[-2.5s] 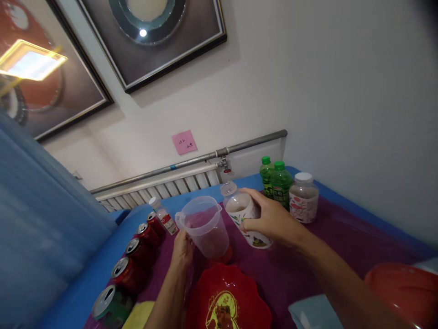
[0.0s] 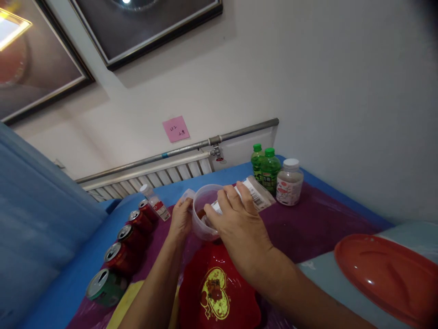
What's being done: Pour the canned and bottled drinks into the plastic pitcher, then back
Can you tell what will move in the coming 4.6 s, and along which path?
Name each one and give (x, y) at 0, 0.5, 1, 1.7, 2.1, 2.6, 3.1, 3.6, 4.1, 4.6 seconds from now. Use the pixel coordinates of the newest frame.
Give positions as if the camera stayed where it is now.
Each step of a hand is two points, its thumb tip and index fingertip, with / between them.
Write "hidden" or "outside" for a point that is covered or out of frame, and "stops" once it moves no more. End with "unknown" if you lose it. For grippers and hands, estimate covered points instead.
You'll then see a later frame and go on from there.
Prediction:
clear bottle with white leaf-print label: (240, 200) (237, 195) (237, 187) (229, 190) (204, 171) (172, 169) (207, 183) (208, 198) (222, 188) (194, 221)
white cap of leaf-print bottle: (166, 296) (166, 296) (166, 296) (166, 296) (166, 296) (166, 296) (166, 296) (166, 296) (164, 291) (140, 236)
clear plastic pitcher: (206, 214) (203, 215) (200, 224) stops
left hand: (196, 196)/(193, 196) (190, 197)/(190, 198) (166, 202)/(155, 188) (213, 210)/(212, 173) (203, 192)/(193, 164) (183, 182)/(178, 170) (193, 197)/(197, 170) (204, 217)/(204, 186) (166, 291)/(167, 286) (141, 238)/(141, 228)
right hand: (215, 214)/(212, 207) (215, 204)/(209, 197) (218, 197)/(207, 188) (221, 198)/(207, 179) (223, 194)/(208, 175) (225, 195)/(213, 175) (223, 201)/(208, 179) (219, 204)/(211, 180) (223, 200)/(219, 173) (208, 228)/(192, 203)

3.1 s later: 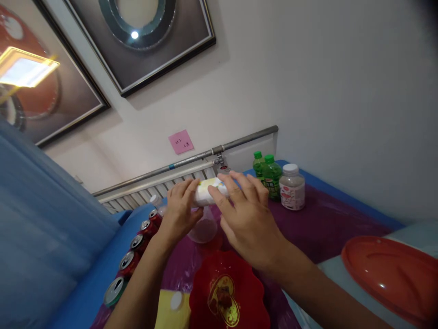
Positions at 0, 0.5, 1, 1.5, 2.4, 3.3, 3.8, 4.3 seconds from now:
clear bottle with white leaf-print label: (209, 191) (210, 205) (223, 196) (199, 227) (193, 241) (189, 241) (154, 237) hidden
white cap of leaf-print bottle: (177, 300) (177, 300) (175, 299) (152, 241) (159, 240) (163, 231) (135, 223) hidden
left hand: (199, 204)/(200, 180) (208, 222)/(206, 194) (177, 300)/(177, 295) (154, 243)/(153, 235) (162, 237)/(157, 230) (184, 246)/(172, 227) (153, 231)/(142, 226) unknown
right hand: (224, 207)/(210, 188) (222, 210)/(213, 189) (225, 207)/(220, 182) (213, 234)/(197, 210) (206, 253)/(191, 226) (199, 257)/(189, 226) (200, 237)/(196, 210) (209, 228)/(199, 207)

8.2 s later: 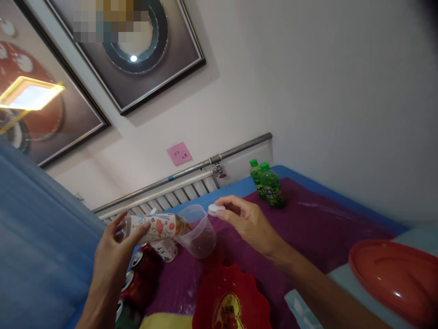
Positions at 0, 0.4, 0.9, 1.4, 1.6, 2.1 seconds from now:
clear bottle with red floral label: (153, 228) (158, 221) (154, 230) (180, 268) (190, 283) (203, 291)
white cap of floral bottle: (216, 210) (216, 210) (216, 214) (211, 218) (199, 226) (192, 242)
left hand: (147, 217)/(127, 210) (155, 209)/(132, 202) (147, 226)/(125, 216) unknown
right hand: (216, 210)/(214, 206) (216, 211)/(214, 208) (215, 213)/(213, 211) (211, 218)/(210, 217) (202, 228)/(200, 224) (198, 242)/(193, 240)

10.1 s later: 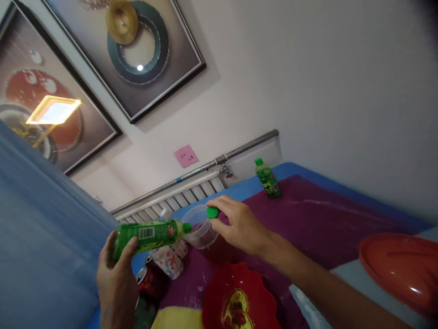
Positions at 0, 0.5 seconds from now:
green tea bottle: (151, 236) (156, 224)
left hand: (133, 235)/(116, 230) (148, 217)/(128, 210)

